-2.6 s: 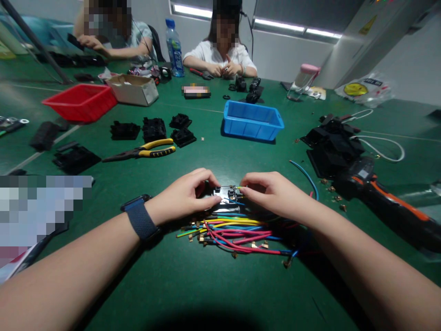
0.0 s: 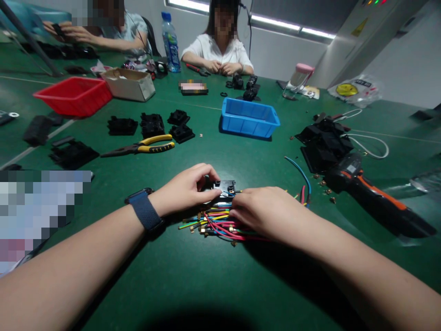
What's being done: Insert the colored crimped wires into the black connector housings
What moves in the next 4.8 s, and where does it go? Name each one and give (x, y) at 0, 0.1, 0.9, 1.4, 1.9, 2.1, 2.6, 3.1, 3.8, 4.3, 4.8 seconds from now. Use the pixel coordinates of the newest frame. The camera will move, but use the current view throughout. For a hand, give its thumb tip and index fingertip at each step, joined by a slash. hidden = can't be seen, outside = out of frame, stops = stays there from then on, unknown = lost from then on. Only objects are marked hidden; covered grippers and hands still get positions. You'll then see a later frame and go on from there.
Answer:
green-yellow wire with black sleeve: hidden hidden (243, 173) (242, 168) (262, 180) (261, 181) (263, 181) (262, 183) (263, 186) stops
right hand: (236, 211)/(240, 212) (234, 210)/(238, 211) (250, 183)/(253, 179) (248, 170)/(244, 175) (238, 183)/(235, 188) (238, 185)/(234, 191) (239, 185)/(238, 193) (233, 187)/(240, 195) (231, 188)/(243, 194) stops

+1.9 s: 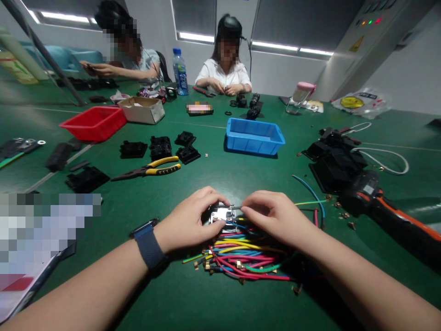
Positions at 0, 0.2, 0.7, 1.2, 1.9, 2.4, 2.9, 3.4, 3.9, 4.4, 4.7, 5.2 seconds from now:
green-yellow wire with black sleeve: (270, 207) (270, 208) (271, 209) (271, 210) (271, 213) stops
right hand: (245, 209)/(242, 215) (245, 212)/(241, 218) (246, 213)/(245, 220) (240, 214)/(247, 222) (238, 215)/(250, 221) (237, 215)/(250, 220) (235, 217)/(248, 220) (238, 216)/(245, 226) (237, 217)/(243, 227) (235, 217)/(246, 227) (234, 216)/(246, 227) (237, 218)/(249, 229)

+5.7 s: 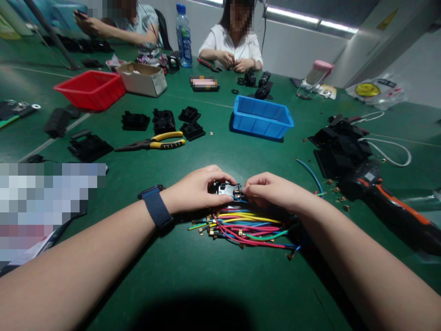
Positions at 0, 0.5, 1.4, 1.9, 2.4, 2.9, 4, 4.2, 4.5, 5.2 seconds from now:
left hand: (231, 200)/(237, 186) (231, 199)/(237, 186) (232, 200)/(237, 185) (231, 199)/(237, 186) (233, 201)/(244, 194) stops
right hand: (245, 193)/(253, 203) (243, 193)/(253, 202) (245, 188)/(255, 204) (245, 193)/(260, 203) (248, 189)/(263, 199) (249, 192)/(265, 198) (261, 196)/(264, 202) (262, 195)/(264, 200) (265, 195)/(275, 202) (280, 195)/(289, 203)

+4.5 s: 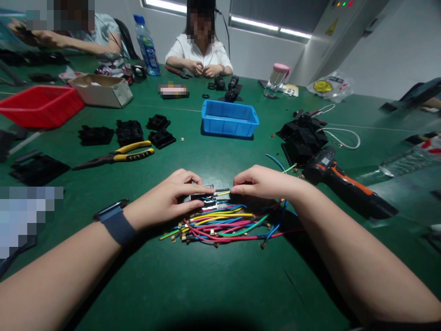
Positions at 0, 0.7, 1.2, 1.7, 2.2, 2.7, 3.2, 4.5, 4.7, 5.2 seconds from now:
left hand: (202, 204)/(214, 193) (203, 204)/(215, 192) (203, 203)/(215, 192) (203, 206)/(210, 184) (200, 204)/(204, 188) (202, 202)/(209, 188) stops
right hand: (232, 192)/(244, 198) (245, 190)/(256, 197) (236, 192)/(245, 198) (215, 194)/(220, 200) (215, 194)/(222, 200) (214, 194)/(225, 203) (213, 193)/(224, 203) (216, 196)/(228, 202) stops

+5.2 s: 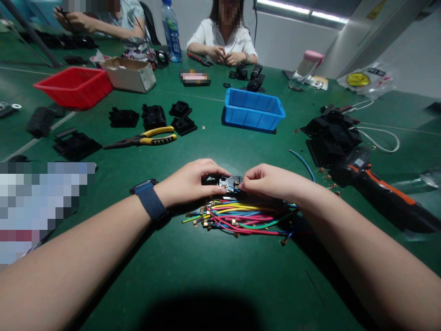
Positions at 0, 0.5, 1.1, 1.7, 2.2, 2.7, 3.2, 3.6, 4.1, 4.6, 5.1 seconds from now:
red crimped wire: hidden hidden hidden hidden hidden (225, 197) (232, 193) (232, 193) (252, 178) hidden hidden
right hand: (241, 188)/(251, 195) (247, 179)/(247, 179) (233, 202)/(232, 204) (236, 202)/(235, 203) (236, 202)/(235, 205) (234, 203)/(231, 203) (236, 198)/(237, 200) (237, 197)/(239, 198) (251, 189)/(244, 181) (245, 240)/(239, 216) (241, 230)/(238, 215)

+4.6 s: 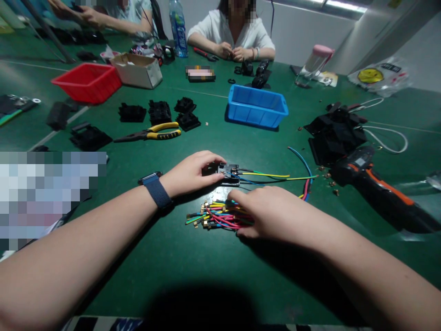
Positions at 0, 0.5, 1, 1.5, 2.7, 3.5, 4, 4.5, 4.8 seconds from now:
black connector housing with metal plate: (228, 172) (228, 172) (228, 172) (229, 182) (225, 183) (225, 182) (223, 181) stops
crimped wire with dark sleeve: hidden hidden (230, 186) (239, 169) (235, 175) (234, 175) (232, 174) stops
left hand: (224, 177)/(227, 165) (224, 177)/(227, 165) (225, 178)/(228, 167) (226, 192)/(230, 176) (225, 191)/(224, 177) stops
right hand: (241, 230)/(236, 208) (238, 221)/(235, 207) (238, 224)/(239, 207) (243, 171)/(237, 171) (239, 177)/(239, 179) (234, 176)/(238, 180) (230, 176)/(241, 181) stops

